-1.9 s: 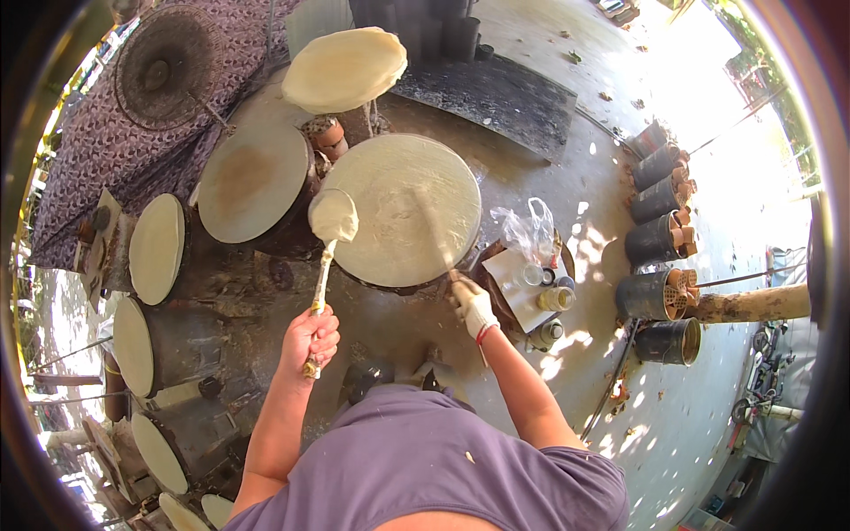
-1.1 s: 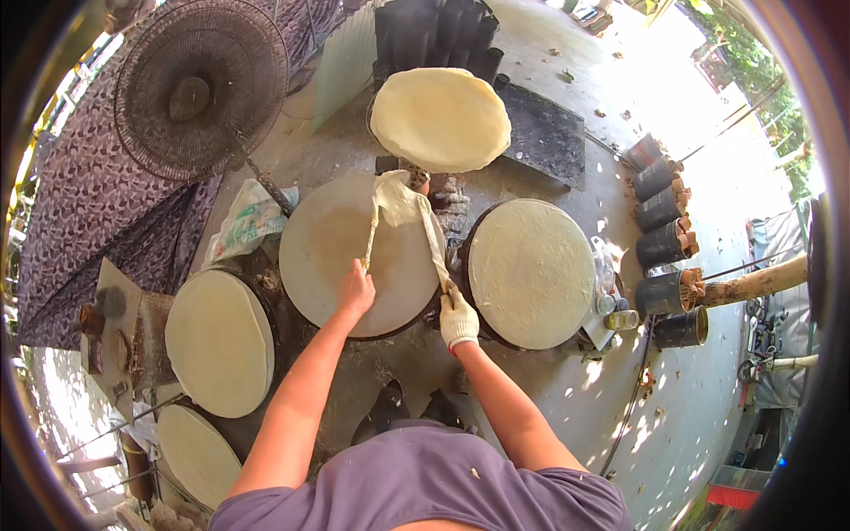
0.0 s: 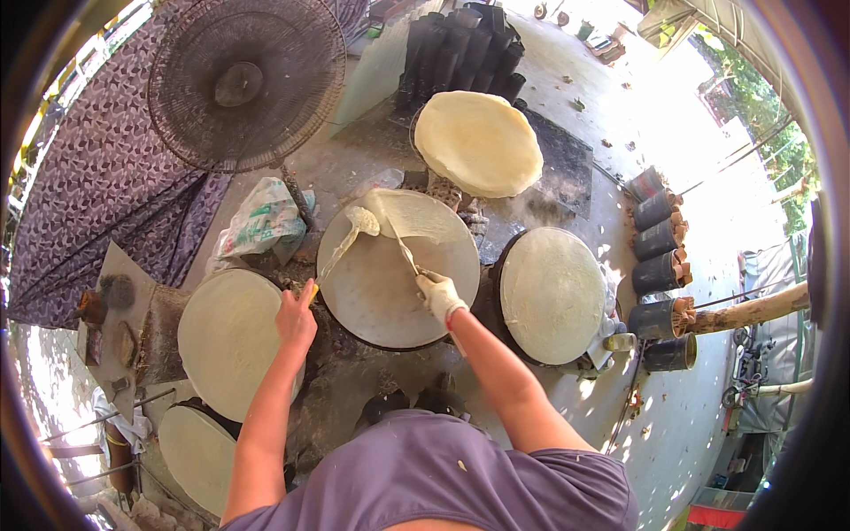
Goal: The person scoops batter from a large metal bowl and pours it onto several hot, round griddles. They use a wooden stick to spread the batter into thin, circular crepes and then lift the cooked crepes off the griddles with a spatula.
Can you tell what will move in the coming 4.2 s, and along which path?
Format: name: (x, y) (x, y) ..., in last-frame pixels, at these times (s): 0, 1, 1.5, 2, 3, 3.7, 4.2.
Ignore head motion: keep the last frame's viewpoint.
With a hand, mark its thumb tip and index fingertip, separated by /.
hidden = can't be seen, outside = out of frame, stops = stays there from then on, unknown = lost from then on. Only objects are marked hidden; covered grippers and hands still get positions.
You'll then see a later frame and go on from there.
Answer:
long-handled metal ladle: (340, 250) (310, 317) (346, 339) (382, 376) (287, 397) (288, 439) (361, 433)
long flat wooden spreading stick: (409, 259) (402, 277) (436, 296) (438, 286) (356, 355) (386, 363) (449, 347)
left hand: (303, 309)/(310, 281) (354, 371)/(350, 369) (384, 395)/(371, 390) (415, 438)/(403, 432) (332, 458)/(324, 449) (333, 494)/(325, 480) (396, 482)/(394, 470)
right hand: (419, 277)/(416, 272) (424, 283)/(419, 283) (463, 291)/(458, 296) (449, 287)/(446, 289) (358, 364)/(353, 358) (389, 371)/(389, 365) (451, 365)/(445, 363)

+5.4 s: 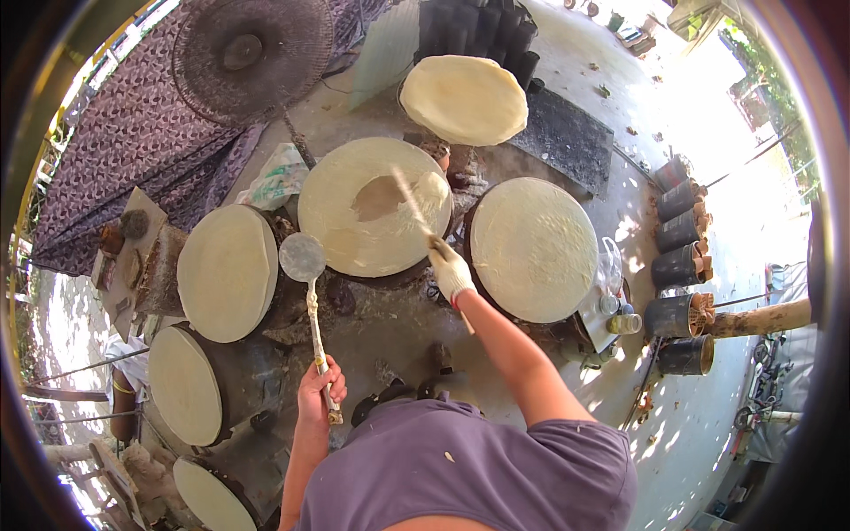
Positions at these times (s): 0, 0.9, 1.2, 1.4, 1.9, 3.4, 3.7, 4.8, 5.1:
long-handled metal ladle: (312, 305) (340, 296) (342, 310) (334, 280) (342, 271) (177, 479) (173, 460) (172, 388) (199, 363)
long flat wooden spreading stick: (428, 232) (419, 204) (417, 223) (407, 242) (421, 266) (156, 333) (193, 300) (245, 196) (342, 101)
thin round crepe: (185, 385) (185, 385) (185, 385) (185, 385) (185, 385) (175, 393) (189, 366) (202, 247) (307, 187)
thin round crepe: (227, 272) (227, 272) (227, 272) (227, 272) (227, 272) (227, 272) (227, 272) (216, 269) (314, 198)
left hand: (328, 372)/(329, 361) (351, 353)/(352, 347) (356, 353)/(358, 356) (354, 319)/(352, 324) (356, 310)/(357, 316) (196, 488)/(195, 486) (191, 472)/(189, 467) (189, 408)/(190, 403) (214, 383)/(216, 377)
right hand: (435, 247)/(435, 234) (429, 221)/(428, 214) (432, 236)/(429, 236) (427, 255)/(421, 254) (431, 277)/(425, 270) (170, 355)/(174, 352) (200, 320)/(205, 316) (236, 222)/(242, 219) (340, 124)/(342, 124)

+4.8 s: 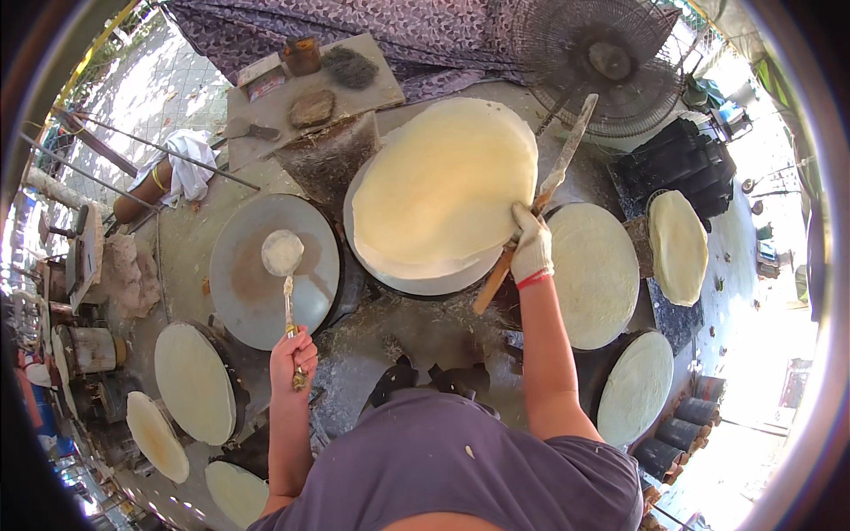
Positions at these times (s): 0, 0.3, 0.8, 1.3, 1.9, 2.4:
long-handled metal ladle: (288, 295) (356, 299) (485, 282) (452, 354) outside outside
long flat wooden spreading stick: (545, 195) (661, 210) (684, 222) (620, 222) (338, 521) outside
thin round crepe: (448, 183) (596, 240) (715, 250) (689, 247) hidden hidden
thin round crepe: (436, 212) (580, 247) hidden hidden hidden hidden
left hand: (298, 333)/(301, 327) (362, 333)/(368, 327) (478, 319)/(487, 314) (462, 391)/(470, 382) outside outside
right hand: (518, 206)/(516, 204) (648, 225)/(645, 221) (698, 249)/(697, 249) (630, 251)/(631, 236) (356, 515)/(354, 508) outside

